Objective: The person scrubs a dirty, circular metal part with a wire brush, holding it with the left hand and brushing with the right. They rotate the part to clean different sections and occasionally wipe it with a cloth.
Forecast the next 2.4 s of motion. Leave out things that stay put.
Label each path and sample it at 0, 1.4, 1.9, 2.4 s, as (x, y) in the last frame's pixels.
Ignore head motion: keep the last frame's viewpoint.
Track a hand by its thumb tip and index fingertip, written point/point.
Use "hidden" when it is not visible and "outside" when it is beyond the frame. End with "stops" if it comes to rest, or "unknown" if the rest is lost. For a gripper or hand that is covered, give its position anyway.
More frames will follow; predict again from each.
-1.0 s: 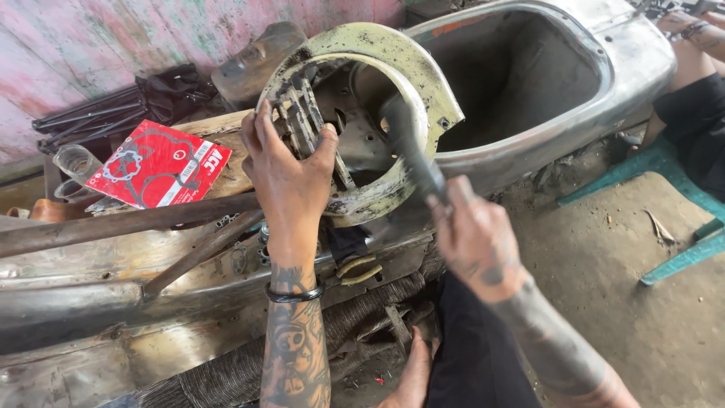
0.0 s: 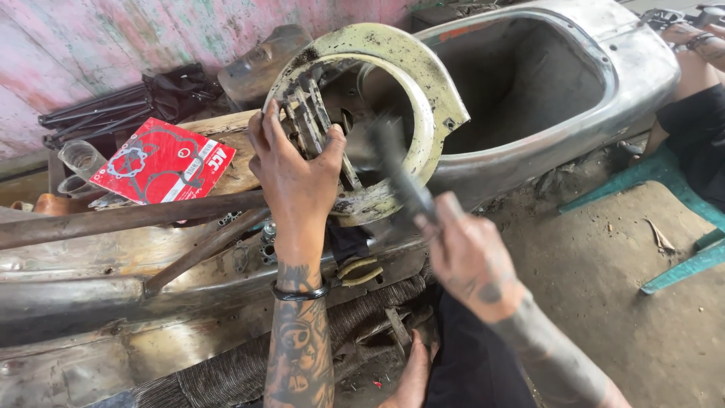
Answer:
dark wire brush: (401, 176) (411, 141) (400, 161) (401, 178)
right hand: (428, 219)/(441, 219) (429, 200)/(441, 191) (422, 200)/(429, 192) (418, 209)/(427, 207)

